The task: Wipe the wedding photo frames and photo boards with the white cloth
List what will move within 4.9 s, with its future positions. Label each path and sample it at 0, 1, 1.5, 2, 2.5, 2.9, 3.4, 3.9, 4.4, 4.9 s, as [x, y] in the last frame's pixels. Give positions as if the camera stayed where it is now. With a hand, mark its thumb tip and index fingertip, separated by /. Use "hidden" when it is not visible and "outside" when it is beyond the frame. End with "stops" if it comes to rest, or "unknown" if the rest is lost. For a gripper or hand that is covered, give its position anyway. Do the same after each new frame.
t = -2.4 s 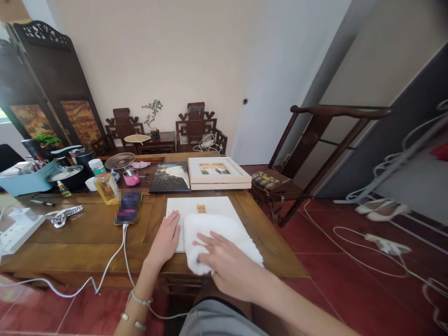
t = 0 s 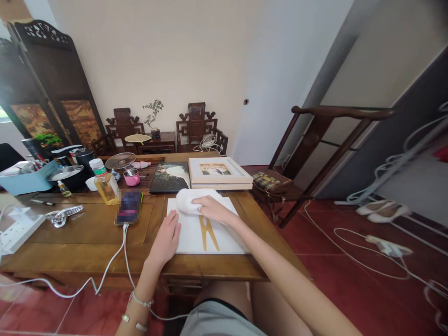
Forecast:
white cloth: [199, 201] [240, 226] [231, 207] [238, 224] [234, 218] [218, 208] [219, 235] [213, 213] [205, 221] [204, 222]
right hand: [205, 211]/[196, 215] [255, 241]/[239, 241] [236, 215]/[224, 213] [252, 241]/[235, 239] [236, 226]/[224, 226] [219, 227]/[204, 227] [233, 255]/[216, 261] [213, 231]/[200, 233] [214, 241]/[201, 243] [205, 243]/[192, 239]

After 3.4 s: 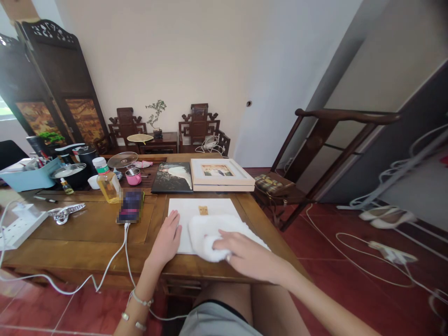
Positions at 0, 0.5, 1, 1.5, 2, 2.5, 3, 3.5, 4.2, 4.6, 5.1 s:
white cloth: [221, 236] [215, 214] [206, 222] [206, 222] [208, 212] [211, 231] [190, 201] [236, 207] [216, 205] [226, 224] [241, 218]
left hand: [181, 226]/[183, 215] [180, 226]/[183, 215] [180, 226]/[183, 215] [180, 226]/[182, 215] [180, 222]/[182, 212] [181, 224]/[180, 211] [182, 226]/[184, 215] [181, 227]/[183, 216] [179, 224]/[183, 214] [175, 224]/[169, 212] [174, 212]/[179, 207]
right hand: [234, 256]/[217, 262] [214, 232]/[201, 234] [215, 242]/[202, 243] [206, 244]/[193, 240] [209, 233]/[196, 231] [224, 249]/[208, 252] [191, 209]/[180, 210] [238, 216]/[224, 213] [211, 217]/[199, 215] [244, 243]/[228, 242] [246, 235]/[239, 228]

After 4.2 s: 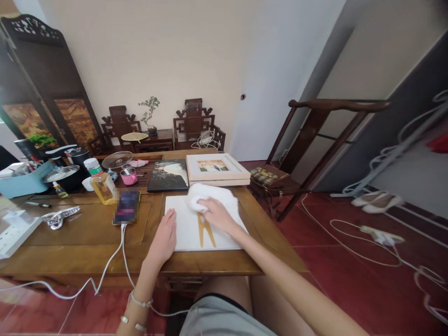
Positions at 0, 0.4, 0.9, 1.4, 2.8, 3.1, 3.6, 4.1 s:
white cloth: [213, 202] [223, 220] [237, 213] [224, 220] [242, 183] [234, 216] stops
white wedding photo board: [205, 223] [202, 221] [208, 218] [193, 216] [166, 192] [163, 179] [162, 170] [164, 167]
dark wedding photo board: [168, 175] [168, 175] [168, 175] [168, 175] [168, 175] [168, 175] [168, 175] [161, 186]
left hand: [176, 223]/[180, 212] [173, 223]/[165, 211] [170, 210]/[175, 205] [161, 232]/[151, 200] [142, 214]/[144, 199] [144, 195]/[145, 186] [153, 177]/[154, 170] [166, 190]/[166, 187]
right hand: [208, 213]/[196, 212] [241, 238]/[226, 238] [242, 229]/[235, 223] [228, 240]/[227, 245] [245, 198]/[249, 204] [231, 240]/[229, 241] [175, 181]/[160, 172] [172, 175]/[158, 171]

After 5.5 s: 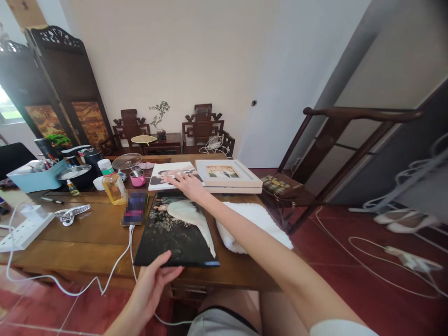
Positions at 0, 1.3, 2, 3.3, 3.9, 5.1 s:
white cloth: [250, 227] [250, 227] [258, 224] [256, 221] [244, 213] [251, 209]
dark wedding photo board: [178, 227] [182, 247] [187, 252] [210, 225] [213, 232] [213, 232]
left hand: [170, 257]/[167, 248] [176, 282]/[173, 276] [172, 279]/[169, 281] [181, 211]/[171, 217] [220, 212]/[216, 207] [224, 203]/[215, 206]
right hand: [182, 183]/[168, 179] [183, 188]/[177, 177] [262, 244]/[246, 243] [263, 214]/[267, 196] [250, 207]/[256, 188] [257, 218]/[269, 183]

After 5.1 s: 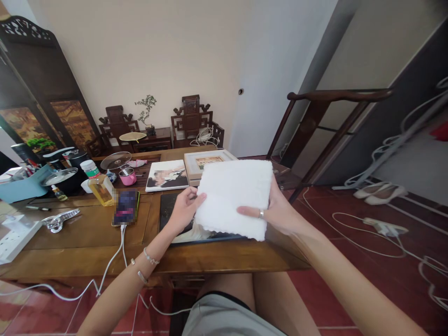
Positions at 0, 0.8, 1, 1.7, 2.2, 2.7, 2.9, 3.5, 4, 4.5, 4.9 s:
white cloth: [233, 198] [240, 206] [238, 201] [232, 197] [230, 195] [249, 230] [245, 223] [239, 220] [222, 194] [245, 236] [222, 198]
dark wedding photo board: [196, 224] [204, 215] [205, 215] [206, 219] stops
left hand: [207, 195]/[201, 199] [179, 221]/[170, 209] [181, 221]/[171, 208] [173, 216]/[175, 205] [174, 220]/[175, 209] [173, 219]/[172, 206] stops
right hand: [239, 207]/[250, 171] [256, 227]/[227, 224] [250, 219]/[226, 214] [242, 214]/[220, 207] [239, 212]/[218, 208] [271, 261]/[241, 257] [268, 252]/[237, 248] [259, 248]/[235, 247] [230, 209]/[212, 205] [270, 268]/[240, 267] [231, 214]/[212, 210]

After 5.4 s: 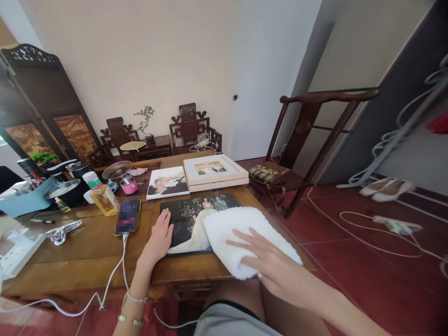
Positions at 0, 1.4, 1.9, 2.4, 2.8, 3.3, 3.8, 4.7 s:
white cloth: [245, 239] [209, 198] [221, 240] [201, 198] [216, 244] [190, 200] [232, 231] [221, 228]
right hand: [271, 273]/[241, 272] [212, 211]/[197, 208] [237, 271]/[212, 270] [203, 211]/[189, 209] [226, 274]/[203, 273] [190, 214]/[175, 211] [252, 262]/[224, 258] [235, 254]/[211, 249]

